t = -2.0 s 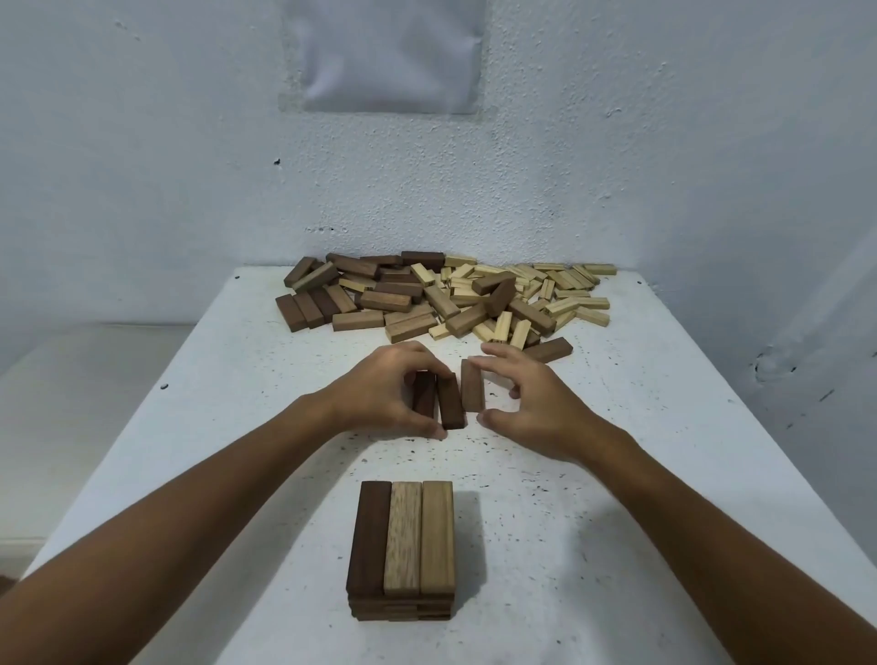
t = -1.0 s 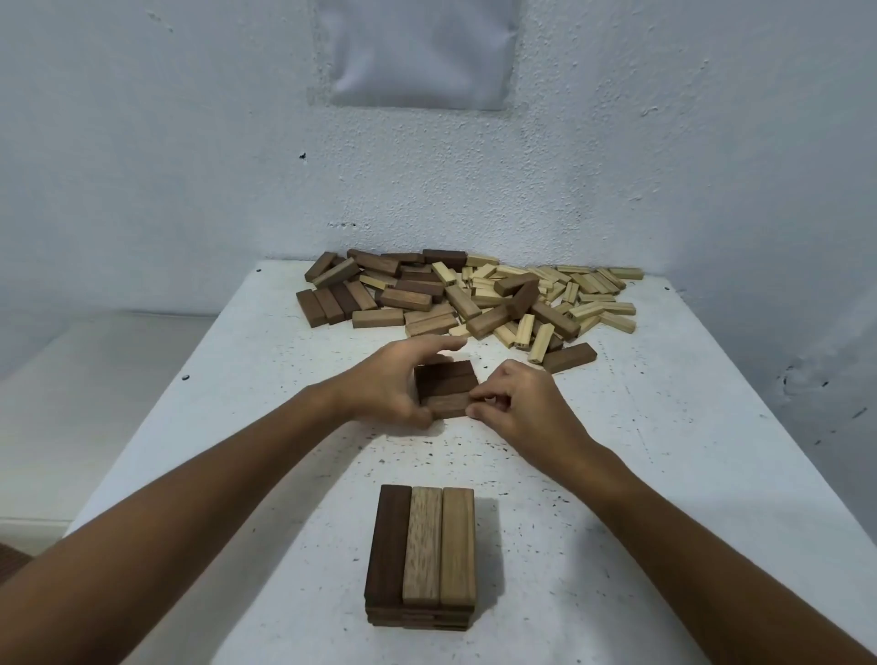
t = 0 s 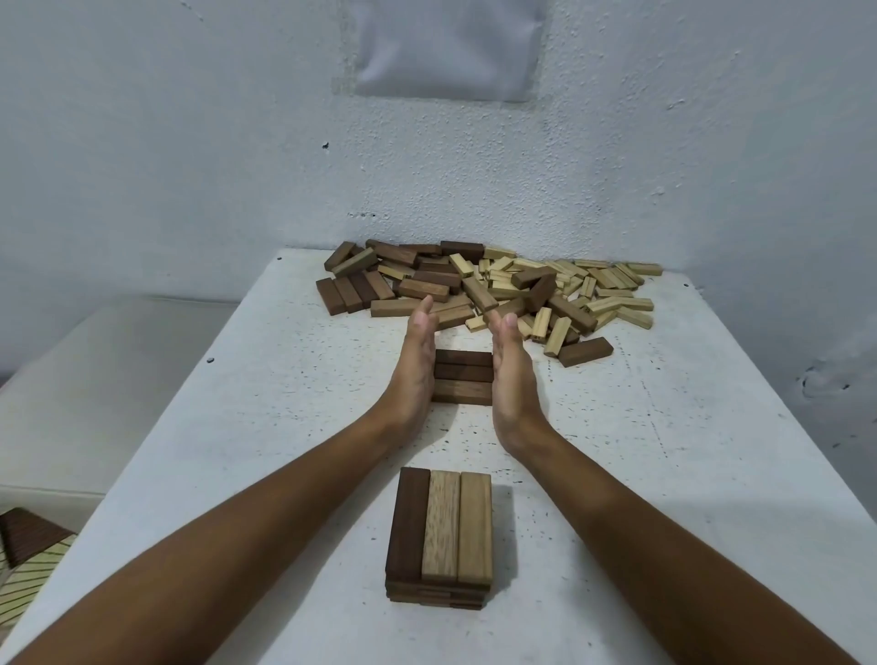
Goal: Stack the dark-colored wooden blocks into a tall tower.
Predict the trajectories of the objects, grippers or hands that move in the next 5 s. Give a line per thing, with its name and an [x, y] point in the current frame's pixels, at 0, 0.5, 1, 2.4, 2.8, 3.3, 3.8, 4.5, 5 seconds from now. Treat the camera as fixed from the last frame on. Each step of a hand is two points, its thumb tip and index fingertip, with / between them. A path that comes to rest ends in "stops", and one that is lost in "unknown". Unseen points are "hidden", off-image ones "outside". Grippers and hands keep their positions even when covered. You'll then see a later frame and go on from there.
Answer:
dark brown wooden block: [463, 358] [464, 358] [465, 359] [454, 442] [450, 483] [448, 482] [446, 481] stops
dark brown wooden block: [463, 373] [464, 373] [464, 374] [454, 468] [447, 510] [446, 512] [446, 511] [446, 510] [446, 498]
medium brown wooden block: [462, 391] [462, 392] [464, 391] [452, 500] [447, 547] [445, 547] [443, 547] [443, 547] [445, 530]
left hand: [422, 314]/[433, 293] [451, 412]/[453, 317] [455, 404]/[455, 315] [432, 530]/[438, 389] [428, 582]/[435, 430] [427, 585]/[434, 434] [425, 587]/[435, 435] [423, 582]/[436, 437] [404, 632]/[400, 423]
right hand: [503, 319]/[488, 310] [476, 404]/[486, 320] [478, 408]/[489, 309] [477, 518]/[480, 377] [473, 564]/[473, 416] [470, 563]/[471, 415] [470, 568]/[472, 418] [469, 576]/[472, 414] [490, 619]/[515, 424]

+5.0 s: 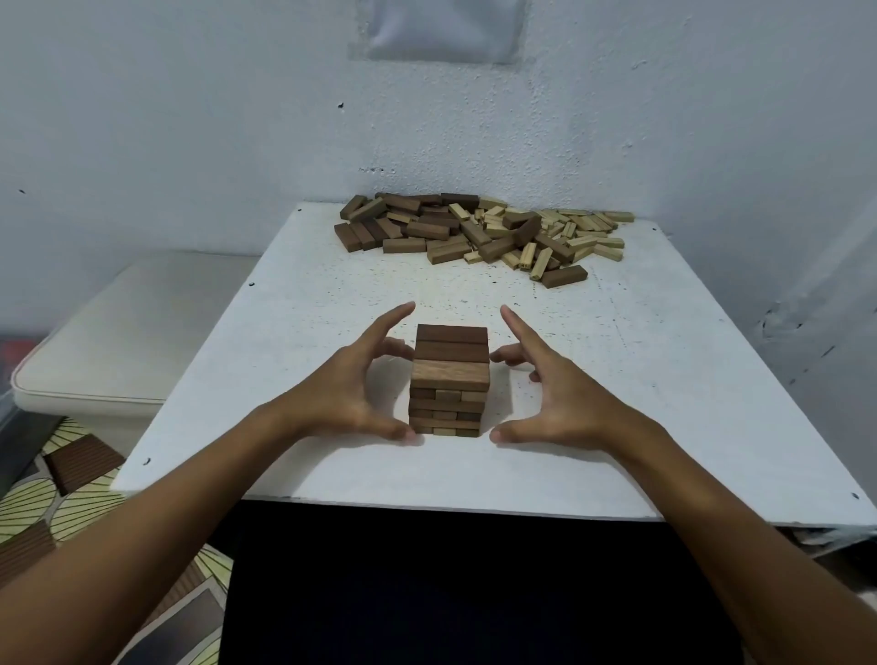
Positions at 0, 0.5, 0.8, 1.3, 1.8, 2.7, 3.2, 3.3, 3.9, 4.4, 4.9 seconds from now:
dark brown wooden block: [451, 333] [451, 333] [452, 333] [452, 334] [452, 333] [453, 334] [453, 333] [453, 333] [439, 328] [431, 326] [398, 319]
dark brown wooden block: [451, 351] [451, 351] [452, 351] [451, 351] [451, 351] [451, 352] [452, 351] [452, 351] [438, 346] [432, 343] [399, 336]
medium brown wooden block: [451, 374] [451, 374] [450, 374] [451, 375] [451, 374] [450, 373] [451, 374] [451, 374] [437, 368] [431, 365] [398, 357]
wooden block tower: [448, 395] [448, 395] [449, 393] [449, 392] [449, 392] [449, 391] [449, 392] [449, 392] [438, 386] [431, 385] [401, 376]
left hand: [422, 436]/[415, 303] [435, 441]/[427, 311] [435, 440]/[432, 312] [442, 442]/[432, 316] [439, 438]/[445, 332] [434, 438]/[426, 366] [435, 436]/[428, 365] [436, 434]/[427, 366] [425, 429]/[418, 362] [419, 427]/[412, 362] [390, 417]/[381, 356]
right hand: [485, 439]/[502, 303] [468, 440]/[499, 305] [461, 438]/[499, 305] [450, 440]/[487, 304] [450, 441]/[490, 302] [459, 444]/[470, 372] [455, 438]/[463, 367] [455, 437]/[463, 366] [443, 430]/[451, 362] [438, 428]/[444, 355] [410, 417]/[416, 347]

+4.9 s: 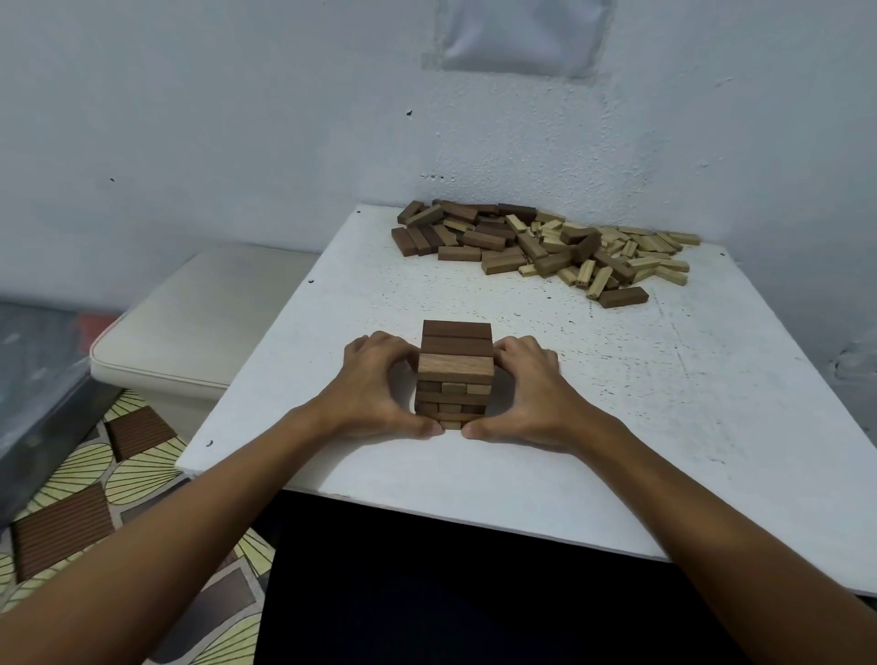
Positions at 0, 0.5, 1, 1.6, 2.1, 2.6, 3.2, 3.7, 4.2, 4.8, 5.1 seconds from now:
dark brown wooden block: [456, 329] [417, 318] [373, 310] [329, 305] [321, 304] stops
dark brown wooden block: [456, 346] [416, 333] [374, 325] [330, 319] [322, 318] stops
medium brown wooden block: [455, 367] [416, 354] [374, 344] [330, 339] [323, 338] stops
wooden block tower: [454, 385] [418, 373] [378, 363] [337, 357] [329, 357] [322, 354] stops
brown wooden block: [623, 296] [623, 296] [623, 296] [623, 296] [623, 296] [623, 296] [623, 296] [623, 296] [616, 296] [599, 336] [598, 336]
tan-brown wooden block: [614, 266] [614, 266] [614, 266] [614, 266] [614, 266] [614, 266] [614, 266] [614, 266] [614, 266] [613, 263] [625, 281]
left hand: [443, 427]/[434, 363] [405, 411]/[395, 352] [367, 401]/[355, 350] [328, 396]/[318, 352] [322, 398]/[312, 340] [291, 466]/[275, 377] [489, 460]/[469, 385] [582, 360]/[572, 324] [622, 310]/[606, 269] [601, 356]/[584, 340] [601, 353]/[612, 319]
right hand: [461, 428]/[468, 358] [426, 413]/[432, 345] [389, 400]/[394, 340] [351, 392]/[352, 337] [346, 393]/[349, 335] [383, 405]/[388, 341] [512, 425]/[518, 363] [609, 369]/[618, 327] [619, 313]/[622, 291] [630, 296]/[615, 256] [640, 316]/[626, 273]

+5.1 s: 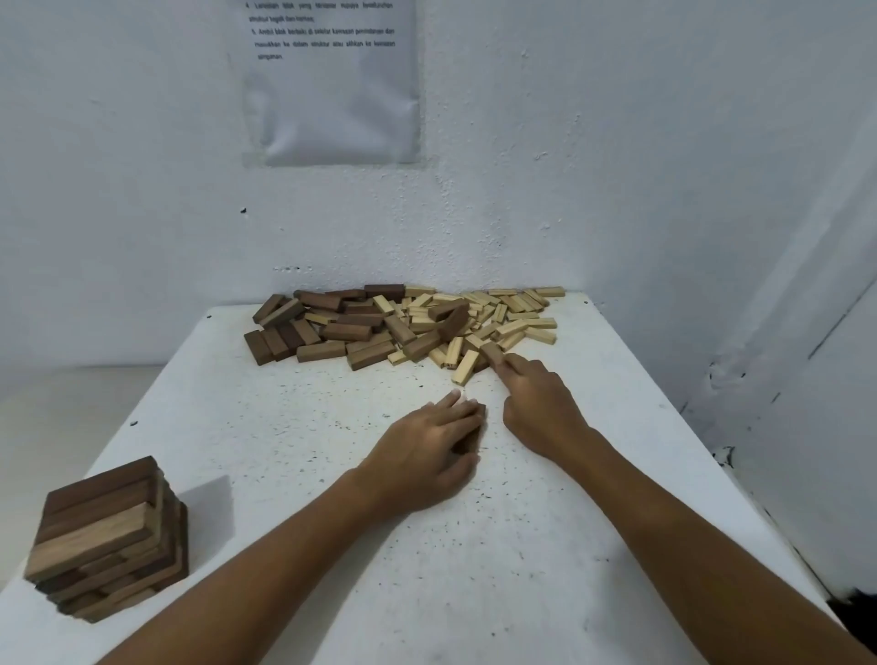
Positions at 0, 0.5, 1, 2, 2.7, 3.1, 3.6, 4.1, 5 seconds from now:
brown wooden block: [473, 428] [455, 438] [457, 440] [422, 465] [398, 484] [372, 525] [343, 558] [341, 557] [310, 500]
tan-brown wooden block: [495, 357] [478, 431] [479, 432] [447, 459] [423, 478] [399, 518] [370, 554] [368, 556] [339, 496]
brown wooden block: hidden [481, 366] hidden hidden [488, 453] [423, 518] [391, 561] [388, 561] [362, 499]
small pale wooden block: [465, 366] [465, 366] [465, 366] [461, 410] [455, 391] stops
small pale wooden block: [454, 352] [454, 352] [454, 352] [458, 384] [456, 376] stops
left hand: [475, 450]/[484, 406] [469, 461]/[458, 418] [490, 452]/[480, 408] [457, 488]/[446, 427] [431, 510]/[427, 443] [402, 564]/[399, 484] [375, 614]/[372, 509] [361, 602]/[353, 488] [333, 552]/[317, 447]
right hand: [515, 391]/[495, 347] [498, 438]/[473, 420] [492, 381]/[474, 344] [471, 420]/[467, 406] [490, 461]/[476, 424] [423, 534]/[410, 464] [391, 596]/[376, 496] [385, 597]/[373, 476] [350, 545]/[337, 425]

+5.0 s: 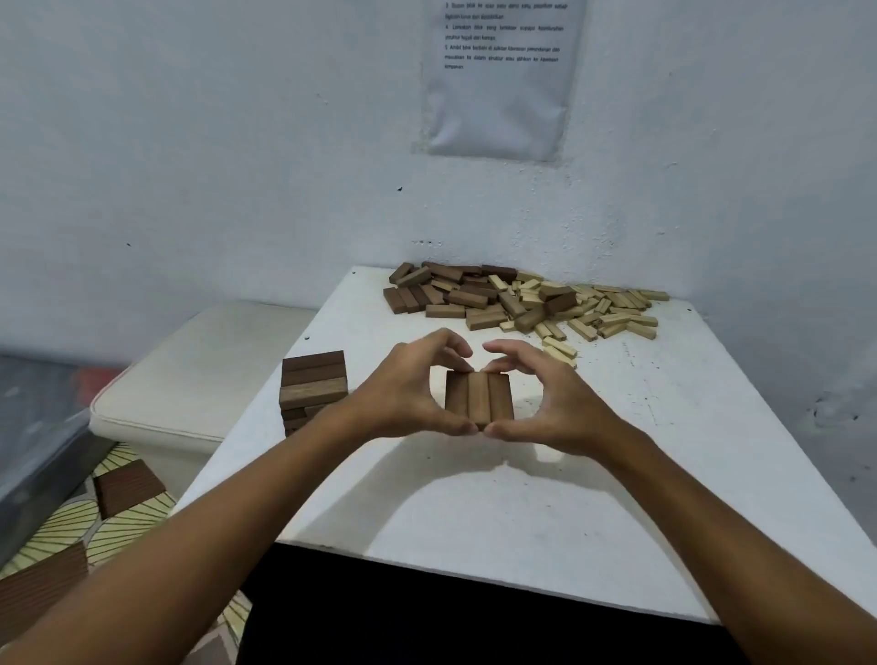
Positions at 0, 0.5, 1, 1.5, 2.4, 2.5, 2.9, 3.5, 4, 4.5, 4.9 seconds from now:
brown wooden block: [456, 396] [326, 346] [285, 365] [290, 367] stops
tan-brown wooden block: [478, 398] [349, 344] [307, 361] [312, 364] stops
brown wooden block: [502, 398] [371, 340] [329, 357] [333, 359] [332, 360] [332, 361] [333, 357] [339, 364] stops
left hand: [476, 430]/[468, 358] [348, 371]/[337, 311] [302, 387]/[292, 330] [304, 391]/[296, 335] [303, 392]/[300, 338] [304, 392]/[300, 338] [305, 394]/[304, 336] [298, 452]/[288, 349] [304, 443]/[300, 359] stops
right hand: [484, 433]/[481, 348] [359, 373]/[349, 294] [318, 385]/[303, 316] [323, 390]/[309, 320] [318, 391]/[306, 324] [318, 390]/[305, 323] [316, 373]/[310, 323] [350, 435]/[351, 336] [342, 436]/[348, 331] stops

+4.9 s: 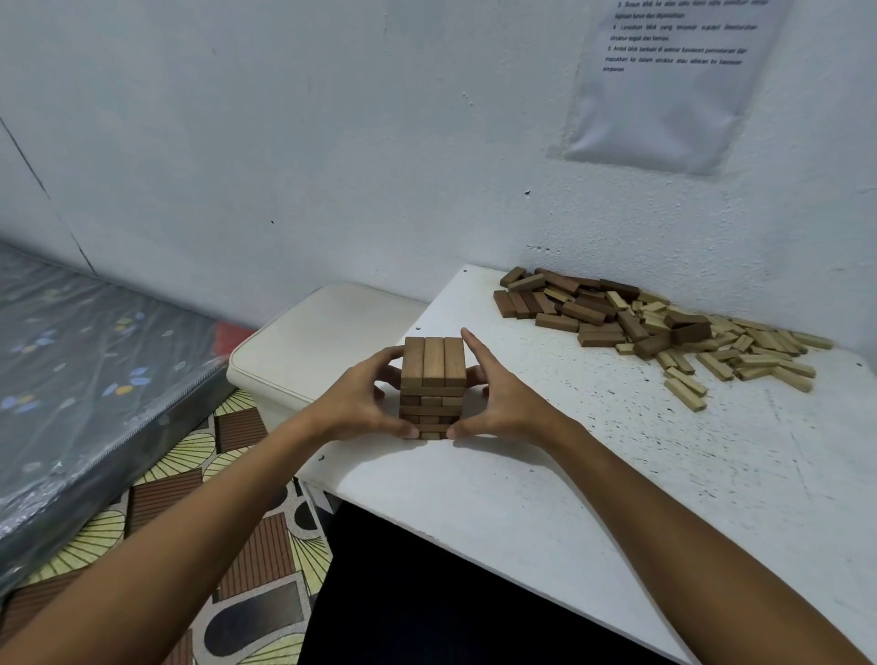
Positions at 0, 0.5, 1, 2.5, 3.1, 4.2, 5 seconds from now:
brown wooden block: [652, 344] [652, 344] [652, 344] [664, 334] [644, 365] [627, 396] hidden
dark brown wooden block: [691, 332] [691, 332] [691, 332] [695, 329] [676, 382] [646, 405] [632, 425]
tan-brown wooden block: [632, 325] [632, 325] [632, 325] [632, 325] [632, 325] [631, 325] [650, 424]
left hand: [417, 434]/[419, 352] [410, 429]/[405, 342] [433, 395]/[429, 298] [663, 361]/[670, 346] [640, 389]/[641, 373] [634, 427]/[643, 393] [624, 443]/[627, 411]
right hand: [448, 435]/[466, 329] [460, 431]/[473, 330] [524, 412]/[538, 322] [667, 338]/[681, 319] [660, 400]/[670, 359] [638, 329]/[638, 324] [647, 433]/[649, 437]

